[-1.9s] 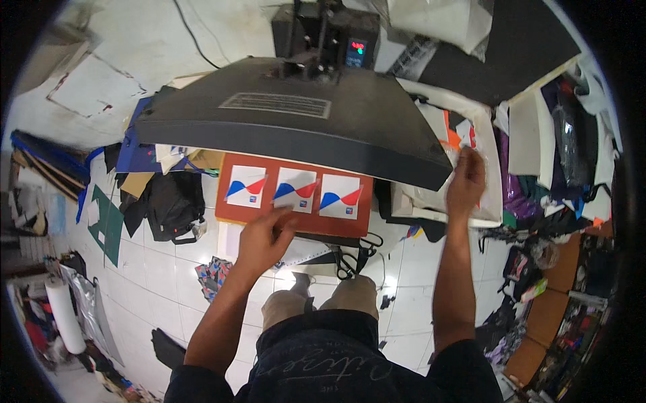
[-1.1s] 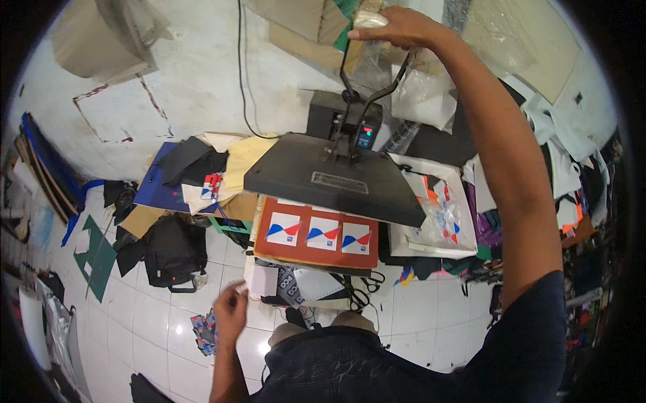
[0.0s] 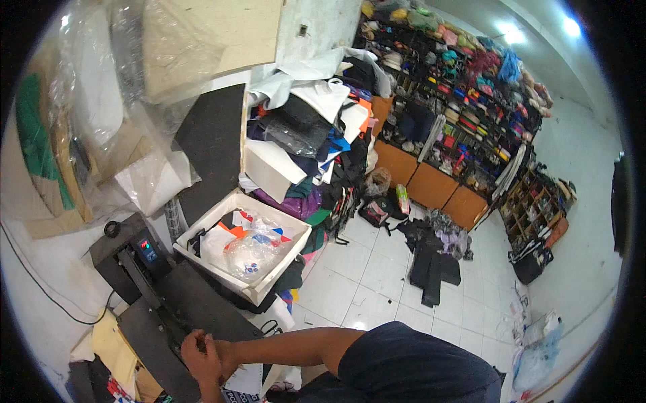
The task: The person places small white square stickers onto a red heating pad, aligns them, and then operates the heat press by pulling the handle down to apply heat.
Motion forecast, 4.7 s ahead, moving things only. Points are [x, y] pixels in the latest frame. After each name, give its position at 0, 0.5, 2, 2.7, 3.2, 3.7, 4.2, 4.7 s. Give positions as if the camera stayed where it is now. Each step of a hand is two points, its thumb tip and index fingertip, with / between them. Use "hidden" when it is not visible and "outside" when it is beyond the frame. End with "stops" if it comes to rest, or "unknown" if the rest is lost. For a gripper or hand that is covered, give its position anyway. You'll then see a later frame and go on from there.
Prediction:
left hand: [207, 338]/[201, 334] [231, 387]/[225, 386] outside outside outside outside outside outside
right hand: [215, 381]/[194, 363] [274, 374]/[256, 358] [407, 377]/[371, 384] outside outside outside [374, 396]/[379, 391] outside/[339, 396]

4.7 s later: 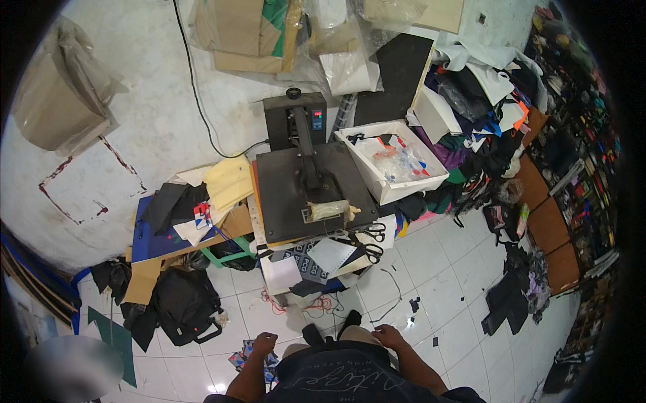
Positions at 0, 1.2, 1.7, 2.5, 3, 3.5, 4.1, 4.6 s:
black heat press lid with lever handle: [314, 189] [314, 189] [302, 190] [305, 195] [305, 196] [293, 196] [324, 157] [316, 141]
left hand: [276, 336]/[274, 337] [261, 276]/[267, 280] [262, 252]/[272, 248] [269, 255]/[274, 248] [271, 253]/[277, 247] [262, 256]/[267, 260] [276, 359]/[278, 360] [257, 281]/[259, 284]
right hand: [372, 333]/[377, 330] [371, 305]/[374, 301] [333, 231]/[331, 206] [340, 224]/[335, 217] [349, 214]/[343, 208] [337, 198]/[331, 190] [321, 41]/[322, 22] [303, 26]/[309, 6]

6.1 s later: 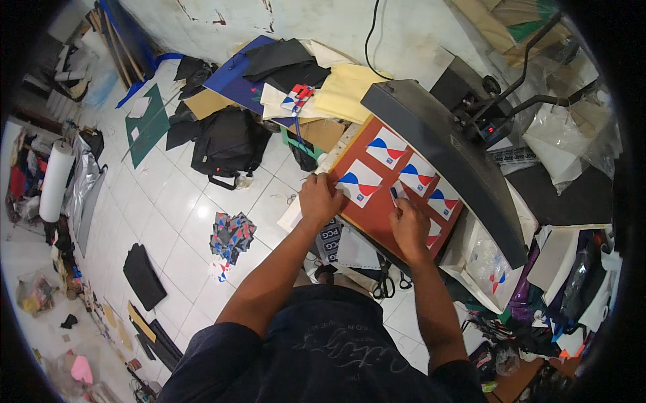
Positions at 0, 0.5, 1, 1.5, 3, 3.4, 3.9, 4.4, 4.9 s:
white square sticker with red and blue logo: [359, 182] [359, 182] [359, 182] [359, 182] [359, 182] [359, 182] [359, 182] [359, 182] [353, 203]
white square sticker with red and blue logo: [399, 193] [364, 185] [364, 185] [364, 185] hidden hidden hidden hidden hidden
white square sticker with red and blue logo: [432, 233] [432, 233] [432, 233] [432, 233] [424, 217] [369, 201] [369, 201] hidden hidden
white square sticker with red and blue logo: [387, 147] [387, 143] [384, 144] [363, 183] hidden hidden hidden hidden hidden
white square sticker with red and blue logo: [417, 173] [417, 173] [417, 173] [416, 169] [361, 183] hidden hidden hidden hidden
white square sticker with red and blue logo: [443, 197] [443, 197] [443, 197] [443, 197] [443, 197] [434, 193] [422, 187] [371, 199] [368, 198]
left hand: [338, 192]/[326, 180] [341, 189]/[330, 181] [344, 191]/[336, 183] [332, 186]/[329, 184] [352, 188]/[336, 168] [330, 177]/[325, 175] [325, 187]/[320, 188] [331, 200]/[315, 197] [340, 205]/[322, 202]
right hand: [396, 212]/[397, 206] [388, 159]/[389, 159] [393, 160]/[390, 155] [414, 180]/[414, 179] [417, 237]/[421, 227] [431, 201]/[435, 189] [415, 205]/[417, 194] [370, 184]/[380, 174] [364, 193]/[375, 179]

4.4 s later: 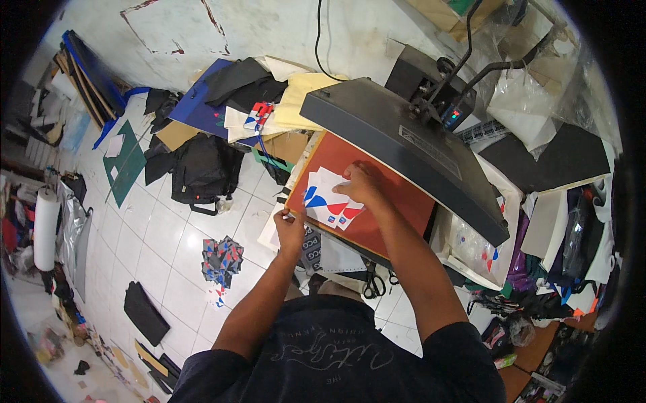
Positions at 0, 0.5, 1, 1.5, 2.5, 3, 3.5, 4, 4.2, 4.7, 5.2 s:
white square sticker with red and blue logo: [323, 205] [324, 211] [322, 215] [268, 262] hidden hidden hidden hidden hidden hidden hidden
white square sticker with red and blue logo: [341, 204] [338, 203] [333, 205] [282, 247] hidden hidden hidden hidden hidden hidden hidden
left hand: [304, 211]/[288, 211] [313, 215]/[296, 215] [314, 217]/[302, 216] [275, 251]/[280, 239] [210, 331]/[214, 335] [215, 320]/[217, 319] [195, 257]/[197, 254] [283, 248]/[271, 234] [297, 242]/[283, 227] [289, 235]/[286, 231] [271, 228]/[272, 224]
right hand: [338, 189]/[347, 177] [335, 199]/[343, 183] [336, 201]/[336, 190] [289, 241]/[287, 230] [259, 283]/[266, 274] [318, 306]/[328, 306] [334, 331]/[338, 333] [393, 327]/[394, 328] [399, 343]/[400, 345] [376, 337]/[377, 338] [335, 296]/[341, 294]

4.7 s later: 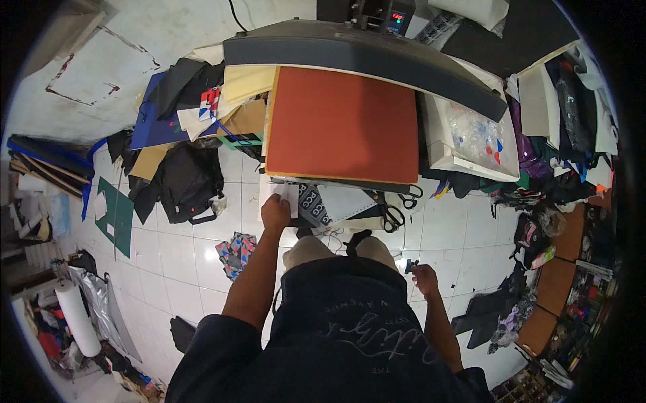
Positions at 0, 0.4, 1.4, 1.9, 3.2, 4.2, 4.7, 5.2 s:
blank white square sticker: hidden hidden hidden [265, 203] [305, 139] stops
blank white square sticker: hidden hidden hidden hidden hidden [282, 187] [355, 141] [351, 144]
blank white square sticker: [285, 197] [266, 200] [250, 222] [262, 212] [243, 208] [275, 193] [278, 193] [286, 208]
left hand: [285, 202]/[282, 199] [265, 203]/[264, 199] [244, 230]/[247, 223] [260, 211]/[262, 204] [240, 212]/[240, 208] [270, 196]/[261, 181] [273, 200]/[256, 187] [282, 217]/[264, 204]
right hand: [415, 269]/[415, 270] [356, 242]/[361, 239] [299, 208]/[309, 202] [278, 222]/[285, 203] [318, 148]/[327, 141] [302, 189]/[306, 189] [369, 145]/[375, 148] [364, 150]/[371, 149]

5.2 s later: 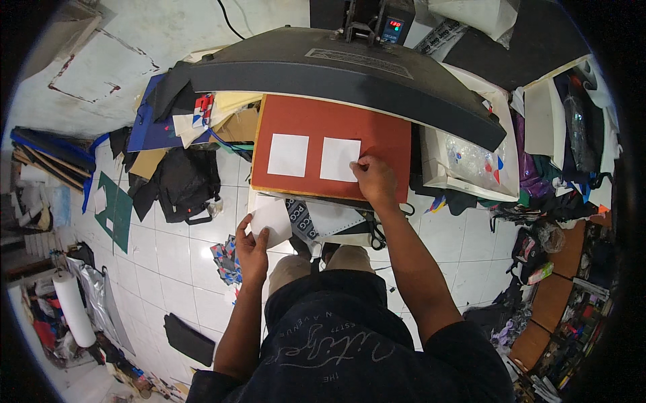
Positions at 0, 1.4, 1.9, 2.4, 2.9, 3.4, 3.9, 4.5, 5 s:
blank white square sticker: [271, 223] [382, 167] stops
blank white square sticker: hidden [269, 212] [269, 212] [269, 212] [269, 212] [269, 212] [269, 212] [261, 210] [248, 218]
left hand: [266, 231]/[250, 216] [349, 204]/[346, 172] [345, 204]/[343, 172] [344, 204]/[341, 172] [330, 223]/[334, 200] [266, 262]/[262, 257] [266, 248]/[257, 238] [270, 231]/[260, 216] [251, 222]/[258, 216]
right hand: [354, 166]/[362, 165] [393, 167]/[398, 168] [393, 167]/[399, 166] [392, 168]/[400, 166] [444, 165]/[444, 164] [372, 221]/[375, 217] [289, 226]/[297, 220] [283, 216]/[294, 216] [278, 227]/[285, 227]

